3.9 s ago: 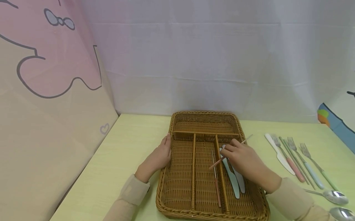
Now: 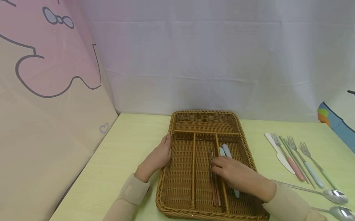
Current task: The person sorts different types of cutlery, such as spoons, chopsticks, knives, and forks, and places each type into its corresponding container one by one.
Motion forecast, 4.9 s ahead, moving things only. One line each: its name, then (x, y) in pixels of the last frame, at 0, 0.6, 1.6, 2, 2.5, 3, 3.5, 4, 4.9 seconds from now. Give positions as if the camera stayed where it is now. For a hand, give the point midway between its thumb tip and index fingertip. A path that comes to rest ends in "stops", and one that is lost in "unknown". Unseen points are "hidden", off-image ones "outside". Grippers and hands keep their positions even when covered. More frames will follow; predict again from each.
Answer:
white knife: (280, 153) (280, 153) (279, 153) (279, 153) (279, 153) (278, 153) (277, 152) (276, 152) (266, 145)
right hand: (216, 171) (229, 154) (260, 142) (267, 143) (271, 146) (272, 147) (274, 151) (274, 150) (262, 142)

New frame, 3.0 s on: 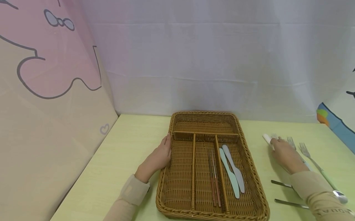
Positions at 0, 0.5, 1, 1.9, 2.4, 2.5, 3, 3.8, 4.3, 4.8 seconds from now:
white knife: (278, 153) (277, 153) (276, 152) (265, 146) (254, 147) (253, 147) (247, 153) (244, 162) (242, 165) (240, 169)
right hand: (271, 148) (274, 151) (274, 151) (261, 143) (252, 143) (250, 143) (242, 148) (239, 155) (236, 158) (236, 161)

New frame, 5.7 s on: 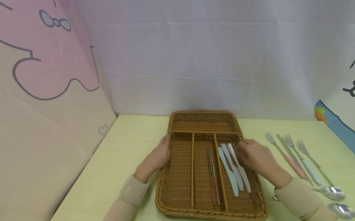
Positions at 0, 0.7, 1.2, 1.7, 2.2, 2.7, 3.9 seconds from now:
pink-handled fork: (285, 155) (285, 155) (285, 155) (285, 155) (285, 155) (282, 152) (256, 135)
right hand: (239, 152) (260, 147) (275, 150) (282, 153) (284, 154) (278, 152) (256, 136)

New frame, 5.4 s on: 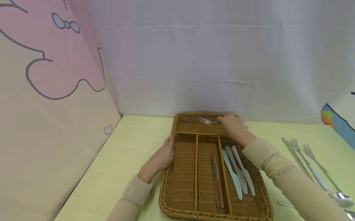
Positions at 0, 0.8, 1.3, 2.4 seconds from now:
pink-handled fork: (224, 123) (213, 127) (213, 131) (212, 133)
right hand: (219, 124) (211, 128) (210, 130) (213, 130)

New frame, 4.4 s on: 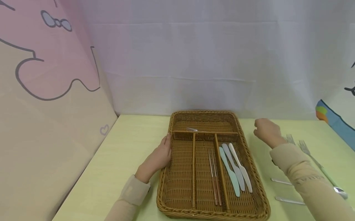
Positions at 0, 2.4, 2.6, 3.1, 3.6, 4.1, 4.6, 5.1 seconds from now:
green-handled metal chopstick: hidden (293, 154) (292, 152) (283, 144) (271, 139) (258, 137) (245, 138) (231, 143)
right hand: (258, 132) (287, 144) (285, 145) (275, 141) (262, 136) (248, 135) (233, 138) (223, 147)

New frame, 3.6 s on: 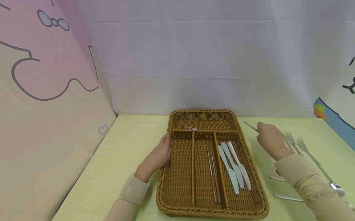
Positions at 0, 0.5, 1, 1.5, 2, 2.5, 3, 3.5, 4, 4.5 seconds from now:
green-handled metal chopstick: (270, 137) (257, 135) (243, 137) (230, 142) (219, 150) (210, 163) (208, 171) (208, 173) stops
right hand: (261, 134) (247, 133) (232, 137) (222, 145) (213, 157) (209, 171) (209, 175) (208, 178) stops

